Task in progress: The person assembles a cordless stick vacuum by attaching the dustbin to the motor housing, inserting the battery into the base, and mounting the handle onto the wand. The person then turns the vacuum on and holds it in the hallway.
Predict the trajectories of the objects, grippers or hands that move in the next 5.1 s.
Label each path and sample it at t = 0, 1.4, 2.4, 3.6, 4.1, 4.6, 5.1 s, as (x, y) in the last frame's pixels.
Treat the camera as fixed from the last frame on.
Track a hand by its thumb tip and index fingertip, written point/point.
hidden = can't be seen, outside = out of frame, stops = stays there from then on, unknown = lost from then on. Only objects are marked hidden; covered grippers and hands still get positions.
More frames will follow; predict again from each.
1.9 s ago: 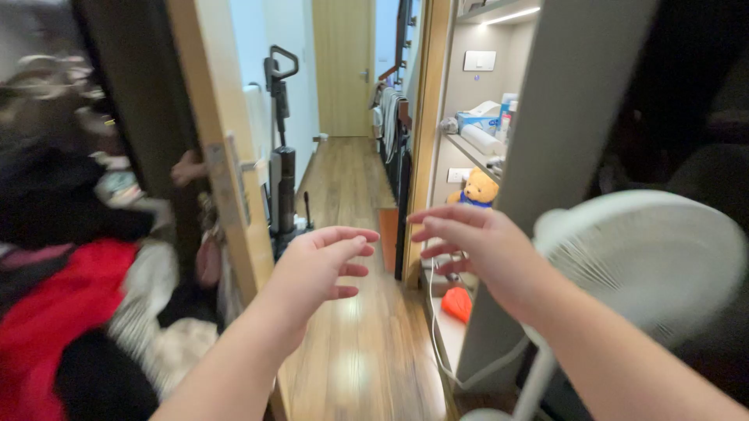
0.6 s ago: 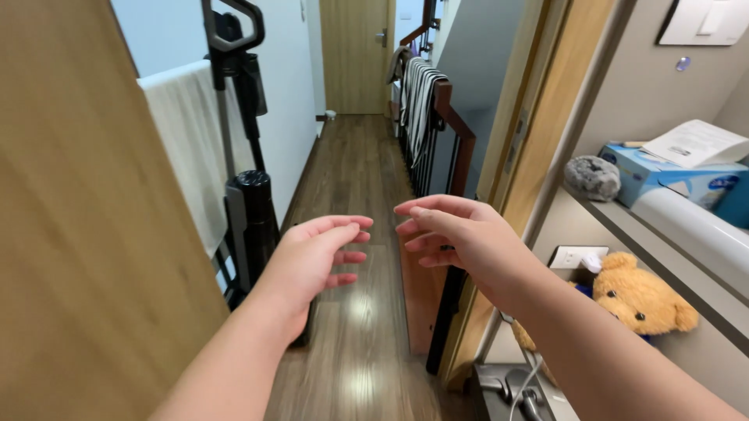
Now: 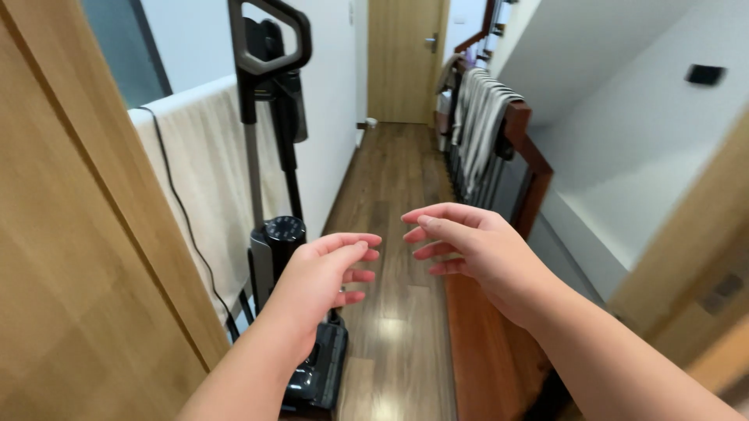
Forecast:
black cylindrical vacuum motor unit: (284, 255) (284, 255) (281, 257) (280, 261) (283, 261) (293, 257) (294, 240)
left hand: (362, 241)/(378, 245) (249, 193)/(253, 193) (257, 231)/(249, 229) (254, 234)/(251, 232) (255, 235)/(252, 232) (255, 234)/(249, 230) (254, 226)/(243, 226)
right hand: (427, 218)/(409, 222) (276, 168)/(271, 176) (275, 237)/(267, 212) (276, 239)/(267, 212) (280, 240)/(270, 213) (288, 239)/(279, 208) (289, 221)/(285, 192)

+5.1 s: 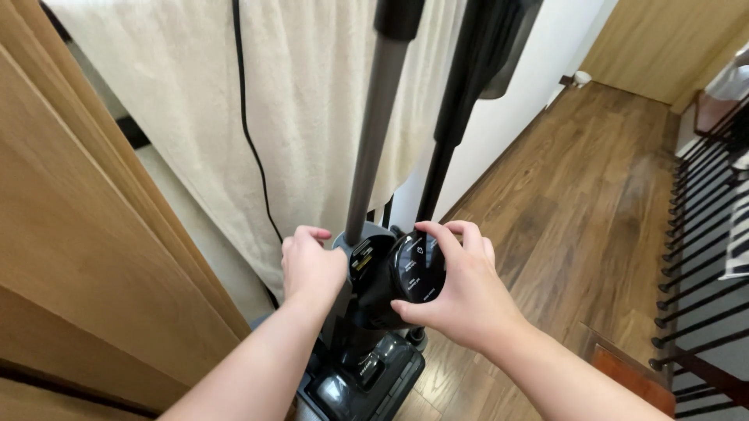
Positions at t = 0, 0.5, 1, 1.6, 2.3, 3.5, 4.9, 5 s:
black cylindrical vacuum motor unit: (403, 284) (504, 254) outside outside outside outside outside outside
left hand: (338, 249)/(324, 239) (392, 232)/(395, 222) (628, 125)/(608, 132) outside outside outside outside outside
right hand: (396, 308)/(418, 224) (488, 281)/(537, 164) outside outside outside outside outside outside

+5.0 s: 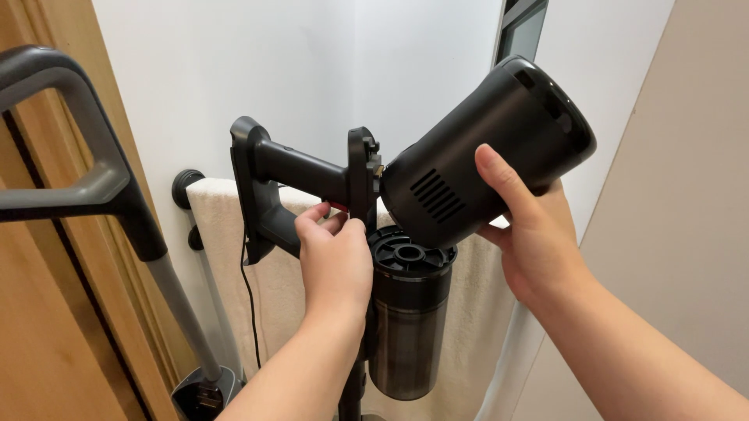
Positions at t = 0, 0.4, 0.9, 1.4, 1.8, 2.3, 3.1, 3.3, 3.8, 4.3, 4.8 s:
black cylindrical vacuum motor unit: (483, 153) (482, 170) (459, 174) (442, 177) (447, 174) (447, 176) (444, 177) (443, 178) (441, 181) (442, 179) (464, 178)
left hand: (354, 215)/(327, 204) (354, 215)/(328, 203) (353, 215)/(326, 204) (353, 209)/(326, 205) (351, 202)/(327, 203) (353, 205)/(328, 204) (387, 206)/(331, 202) (386, 207)/(330, 203) (375, 199)/(335, 206) (386, 200)/(337, 197) (440, 198)/(402, 170)
right hand: (486, 156)/(494, 140) (482, 169)/(494, 151) (444, 173)/(467, 147) (419, 179)/(444, 154) (428, 180)/(471, 151) (429, 178)/(471, 150) (424, 181)/(473, 147) (444, 172)/(473, 144) (446, 175)/(460, 156) (503, 160)/(450, 159) (512, 166)/(442, 163)

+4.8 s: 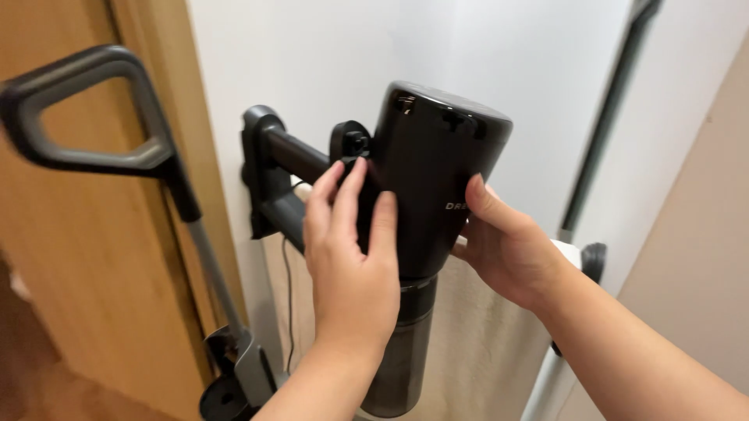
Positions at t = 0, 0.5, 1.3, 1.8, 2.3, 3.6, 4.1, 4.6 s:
black cylindrical vacuum motor unit: (431, 181) (438, 181) (442, 184) (443, 176) (450, 171) (451, 181) (448, 184) (459, 178)
left hand: (386, 198)/(361, 164) (443, 254)/(368, 159) (460, 245)/(365, 172) (470, 242)/(384, 167) (479, 237)/(398, 165) (493, 235)/(398, 187) (492, 228)/(393, 177) (492, 226)/(402, 169)
right hand: (477, 173)/(430, 165) (474, 206)/(447, 159) (485, 198)/(437, 173) (480, 200)/(439, 162) (490, 195)/(442, 157) (495, 195)/(433, 167) (490, 189)/(431, 163) (506, 193)/(440, 157)

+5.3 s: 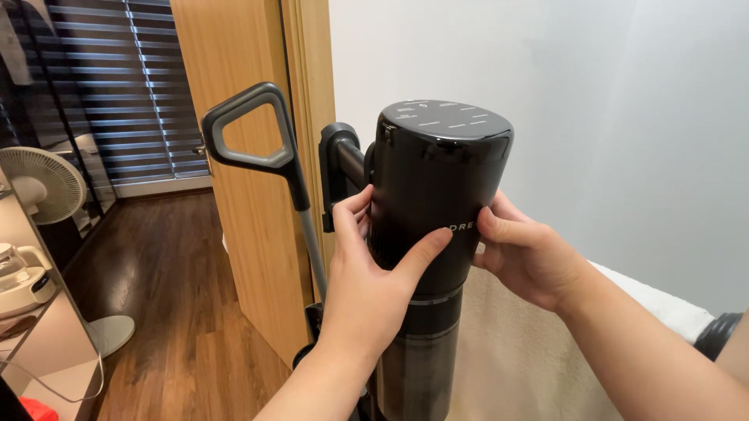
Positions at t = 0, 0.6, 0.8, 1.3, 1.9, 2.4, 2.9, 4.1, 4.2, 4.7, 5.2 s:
black cylindrical vacuum motor unit: (435, 196) (420, 210) (423, 210) (423, 210) (423, 214) (424, 217) (430, 225) (52, 284) (52, 284) hidden hidden
left hand: (441, 235)/(378, 192) (429, 212)/(361, 188) (456, 210)/(393, 178) (448, 215)/(372, 186) (443, 214)/(379, 184) (442, 226)/(379, 188) (446, 230)/(385, 193) outside/(31, 315) outside (71, 275)/(100, 267) (173, 226)/(189, 225)
right hand: (478, 205)/(450, 174) (515, 159)/(436, 178) (512, 143)/(439, 168) (508, 141)/(427, 164) (500, 135)/(424, 160) (497, 143)/(436, 150) (518, 162)/(462, 156) (2, 322)/(8, 318) outside (99, 264)/(100, 265) (194, 220)/(194, 223)

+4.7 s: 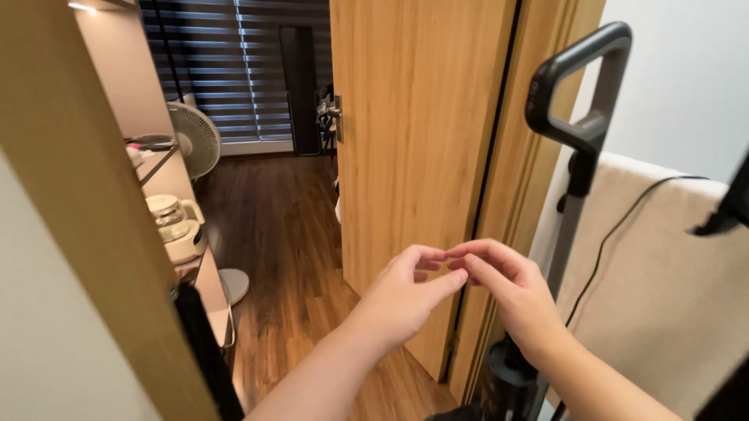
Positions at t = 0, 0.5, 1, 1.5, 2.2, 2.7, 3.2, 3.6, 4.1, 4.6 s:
left hand: (459, 273)/(441, 258) (445, 205)/(441, 204) (468, 199)/(475, 205) (498, 221)/(508, 221) (513, 242)/(526, 250) (525, 265)/(532, 276) (543, 296)/(539, 315) (551, 304)/(543, 335) (549, 318)/(537, 350) (547, 330)/(534, 360)
right hand: (472, 259)/(454, 257) (463, 200)/(453, 203) (495, 208)/(490, 212) (531, 231)/(527, 231) (537, 273)/(537, 269) (584, 290)/(580, 300) (588, 291)/(565, 312) (588, 326)/(560, 334) (573, 343)/(561, 352) (574, 352)/(569, 355)

